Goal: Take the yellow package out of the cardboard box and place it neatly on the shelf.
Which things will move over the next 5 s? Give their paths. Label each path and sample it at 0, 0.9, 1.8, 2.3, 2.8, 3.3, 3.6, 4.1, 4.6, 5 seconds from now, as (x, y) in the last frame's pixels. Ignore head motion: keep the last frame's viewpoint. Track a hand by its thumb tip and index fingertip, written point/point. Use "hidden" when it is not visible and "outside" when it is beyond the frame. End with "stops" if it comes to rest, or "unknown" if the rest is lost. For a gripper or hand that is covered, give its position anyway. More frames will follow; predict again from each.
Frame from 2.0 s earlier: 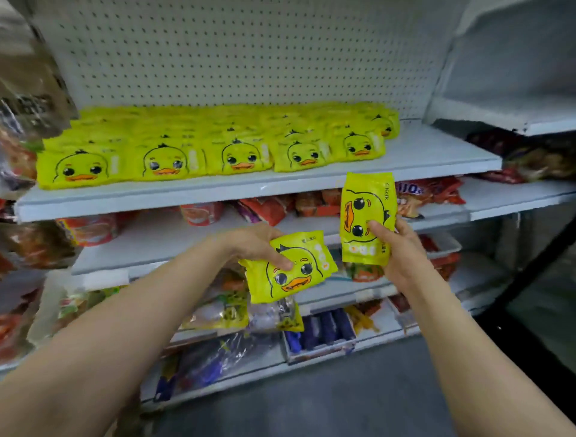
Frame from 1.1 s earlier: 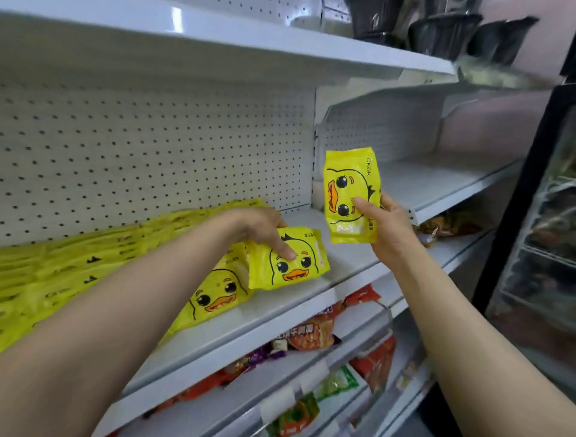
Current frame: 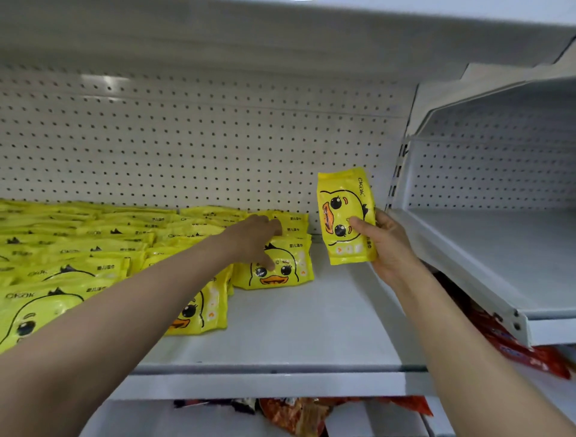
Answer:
yellow duck wipes pack: (347, 216) (279, 281) (271, 271) stops
left hand: (275, 268)/(279, 232) (269, 280)/(269, 248) (217, 256)/(205, 219) outside unknown
right hand: (349, 223)/(350, 211) (280, 275)/(277, 249) (238, 235)/(243, 208) outside unknown

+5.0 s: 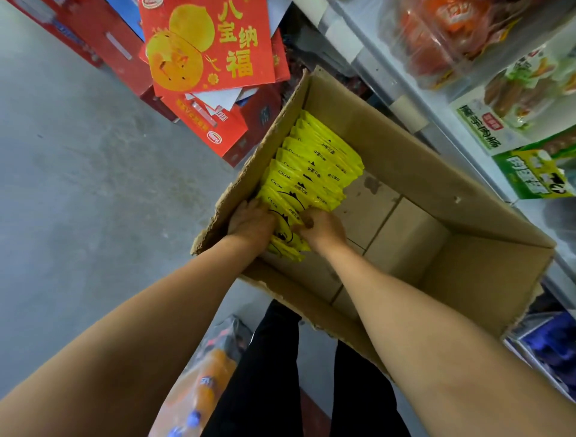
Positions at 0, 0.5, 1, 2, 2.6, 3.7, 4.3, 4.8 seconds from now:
yellow duck wipes pack: (284, 241) (332, 245) (528, 394) hidden hidden hidden hidden hidden
yellow duck wipes pack: (288, 214) (368, 248) outside hidden hidden hidden hidden hidden
left hand: (272, 226)/(273, 224) (333, 245)/(322, 238) (546, 429)/(539, 390) unknown
right hand: (290, 227)/(299, 217) (375, 223)/(373, 222) outside unknown

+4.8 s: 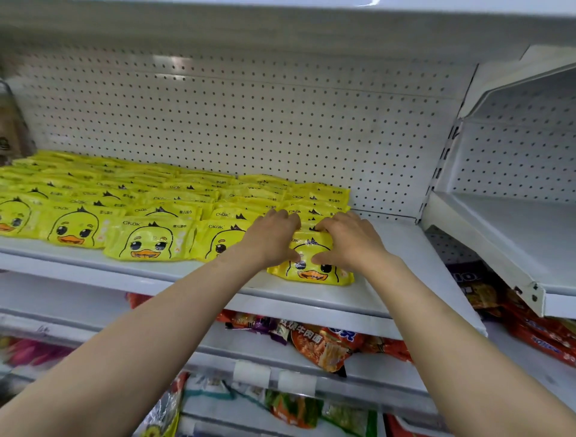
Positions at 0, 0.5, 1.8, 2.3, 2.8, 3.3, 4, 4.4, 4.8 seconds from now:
yellow duck wipes pack: (312, 260) (296, 260) stops
left hand: (301, 258)/(297, 224) (171, 231)/(161, 193) outside outside outside outside outside outside outside
right hand: (310, 256)/(316, 224) (212, 212)/(220, 184) outside outside outside outside outside outside outside

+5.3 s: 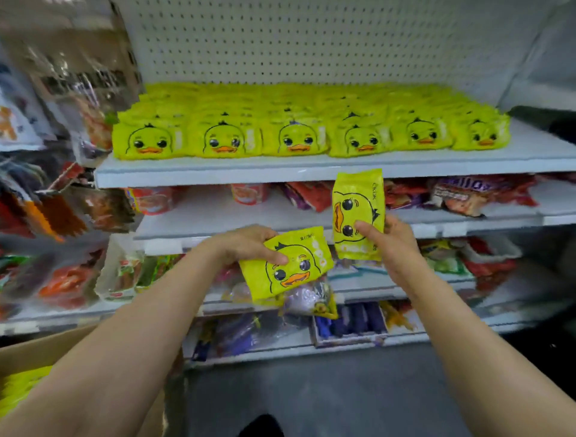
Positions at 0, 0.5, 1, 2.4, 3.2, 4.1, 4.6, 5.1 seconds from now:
yellow duck wipes pack: (287, 263) (420, 179) (486, 128) (476, 105) (477, 101) (494, 82) hidden hidden
yellow duck wipes pack: (358, 214) (522, 117) (571, 67) (571, 57) (574, 55) (483, 107) (477, 107) (471, 104)
left hand: (287, 265)/(283, 258) (440, 173)/(419, 163) (494, 125)/(486, 124) (478, 104)/(468, 96) (475, 101)/(472, 84) (493, 90)/(487, 77) (471, 105)/(459, 94) (467, 101)/(456, 87)
right hand: (356, 226)/(358, 215) (515, 130)/(519, 120) (564, 78)/(567, 71) (565, 61)/(565, 58) (568, 58)/(570, 54) (487, 106)/(479, 95) (480, 106)/(477, 90) (476, 110)/(480, 88)

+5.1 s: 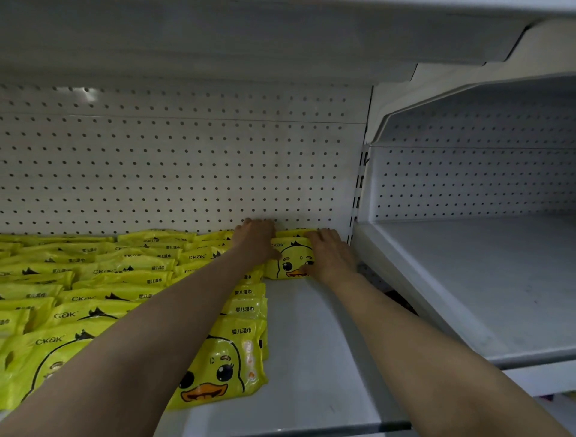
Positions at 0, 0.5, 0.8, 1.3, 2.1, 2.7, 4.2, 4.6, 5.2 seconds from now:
yellow duck wipes pack: (292, 259) (303, 246) stops
left hand: (283, 255)/(272, 232) (235, 255)/(222, 224) (119, 309)/(103, 264) unknown
right hand: (300, 267)/(308, 233) (274, 248)/(279, 223) (177, 289)/(186, 247) outside unknown

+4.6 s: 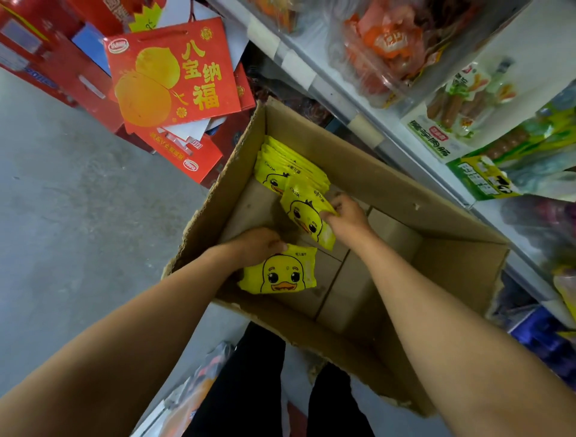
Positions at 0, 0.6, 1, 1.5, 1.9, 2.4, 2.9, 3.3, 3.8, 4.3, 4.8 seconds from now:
yellow duck wipes pack: (279, 270) (445, 409) outside hidden hidden hidden hidden hidden hidden hidden hidden
yellow duck wipes pack: (308, 212) (516, 335) outside hidden hidden hidden hidden hidden hidden hidden hidden
left hand: (286, 245)/(274, 253) (460, 429)/(452, 386) outside unknown
right hand: (320, 214)/(323, 209) (528, 348)/(520, 326) outside unknown

